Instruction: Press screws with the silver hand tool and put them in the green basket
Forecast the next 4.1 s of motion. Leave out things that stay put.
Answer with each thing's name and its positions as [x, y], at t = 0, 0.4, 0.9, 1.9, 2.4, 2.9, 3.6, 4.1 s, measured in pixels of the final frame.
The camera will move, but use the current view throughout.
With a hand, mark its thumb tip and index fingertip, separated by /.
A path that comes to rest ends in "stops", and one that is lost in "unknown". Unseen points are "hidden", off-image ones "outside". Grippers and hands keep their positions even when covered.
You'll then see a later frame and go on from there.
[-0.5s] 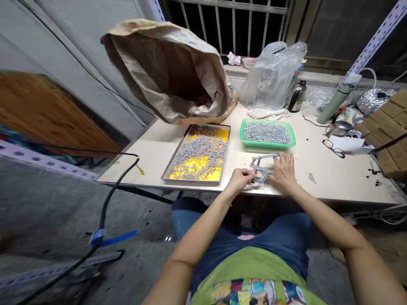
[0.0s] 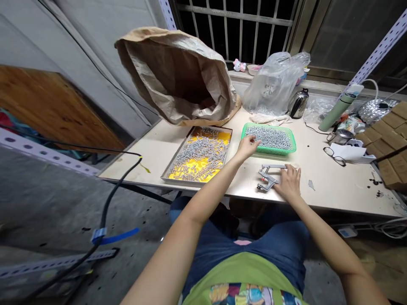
silver hand press tool: [270, 178] [267, 178] [268, 179] [261, 174] [260, 174] [259, 176] [260, 173] [266, 179]
left hand: [260, 140]/[257, 137] [202, 157]/[205, 157] [209, 157]/[210, 158] [255, 182]/[249, 180] [254, 183]/[247, 181] [248, 177]/[246, 176] [256, 176]/[251, 179] unknown
right hand: [271, 178]/[279, 170] [268, 178]/[276, 170] [269, 179]/[277, 169] [266, 175]/[273, 158] [264, 176]/[272, 160] [265, 173]/[270, 165] [261, 172]/[272, 164] [269, 177]/[277, 170]

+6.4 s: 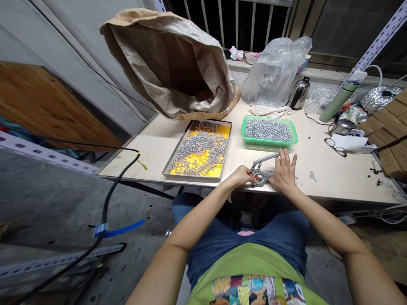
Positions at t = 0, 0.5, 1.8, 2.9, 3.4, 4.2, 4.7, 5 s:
left hand: [259, 183]/[253, 181] [259, 176]/[256, 180] [264, 171]/[259, 177] [202, 151]/[208, 150] [200, 151]/[205, 148] [203, 157]/[210, 158] [198, 157]/[202, 157] [210, 156]/[211, 157]

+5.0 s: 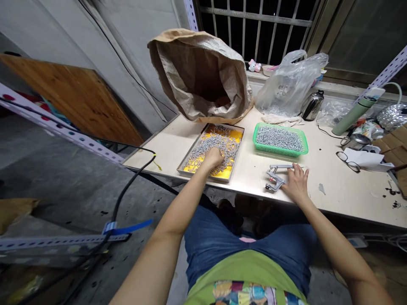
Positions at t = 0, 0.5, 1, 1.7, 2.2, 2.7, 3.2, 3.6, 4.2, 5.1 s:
silver hand press tool: [277, 179] [272, 178] [272, 175] [271, 178] [269, 173] [279, 177] [276, 178] [276, 178] [270, 176] [269, 178]
small silver screw: hidden [262, 179] [264, 180] [263, 180] [261, 178] [268, 156] hidden hidden hidden hidden
left hand: [221, 159]/[222, 160] [265, 177]/[261, 179] [263, 181]/[264, 181] [263, 179]/[263, 180] [263, 173]/[261, 179] [269, 153]/[269, 156] [234, 146]/[236, 148] [221, 161]/[222, 159] [267, 181]/[260, 171] [264, 187]/[259, 166]

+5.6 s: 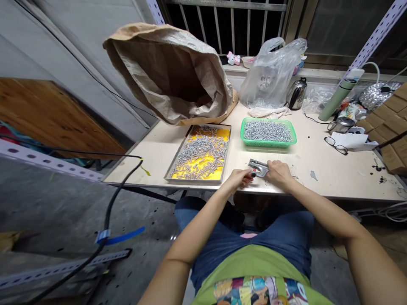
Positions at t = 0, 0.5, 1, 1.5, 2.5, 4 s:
silver hand press tool: [259, 169] [268, 169] [273, 166] [273, 167] [270, 170] [265, 167]
small silver screw: [252, 173] [261, 171] [265, 165] [267, 129] hidden hidden
left hand: [255, 165]/[251, 175] [264, 170]/[258, 175] [266, 166]/[263, 168] [270, 129]/[270, 131] [207, 156]/[210, 152] [253, 163]/[248, 161]
right hand: [264, 168]/[268, 165] [271, 170]/[277, 163] [274, 169]/[282, 159] [277, 170]/[285, 159] [271, 170]/[282, 160] [269, 168]/[273, 166]

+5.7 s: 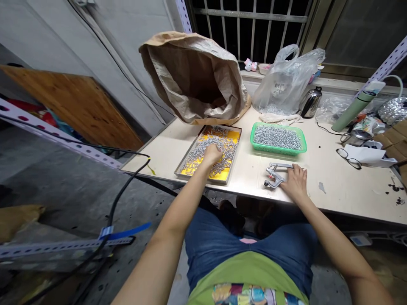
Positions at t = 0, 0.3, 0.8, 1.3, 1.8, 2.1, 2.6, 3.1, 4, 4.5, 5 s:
small silver screw: hidden [260, 173] [266, 180] [266, 178] [266, 180] [269, 175] hidden hidden hidden hidden hidden
right hand: [275, 175]/[285, 168] [276, 175]/[287, 162] [279, 175]/[288, 161] [278, 176]/[282, 173] [276, 174]/[280, 167] [277, 172]/[288, 165] [275, 176]/[287, 168] [273, 178]/[285, 167] [273, 174]/[285, 159] [274, 175]/[285, 161] [276, 174]/[281, 172]

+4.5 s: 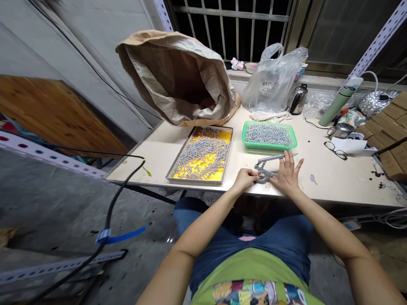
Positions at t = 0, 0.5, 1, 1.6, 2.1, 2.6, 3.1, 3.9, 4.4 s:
small silver screw: hidden hidden hidden hidden hidden [218, 150] [258, 174] stops
left hand: [260, 178]/[257, 178] [254, 166]/[251, 171] [260, 175]/[256, 178] [250, 139]/[250, 139] [215, 156]/[215, 156] [220, 152]/[220, 150] [260, 174]/[253, 162] [258, 178]/[253, 160] [258, 176]/[251, 159]
right hand: [267, 171]/[278, 157] [269, 171]/[274, 168] [266, 170]/[275, 159] [270, 173]/[279, 165] [268, 173]/[276, 165] [268, 173]/[276, 165] [268, 172]/[277, 160] [268, 173]/[278, 157] [268, 173]/[277, 164]

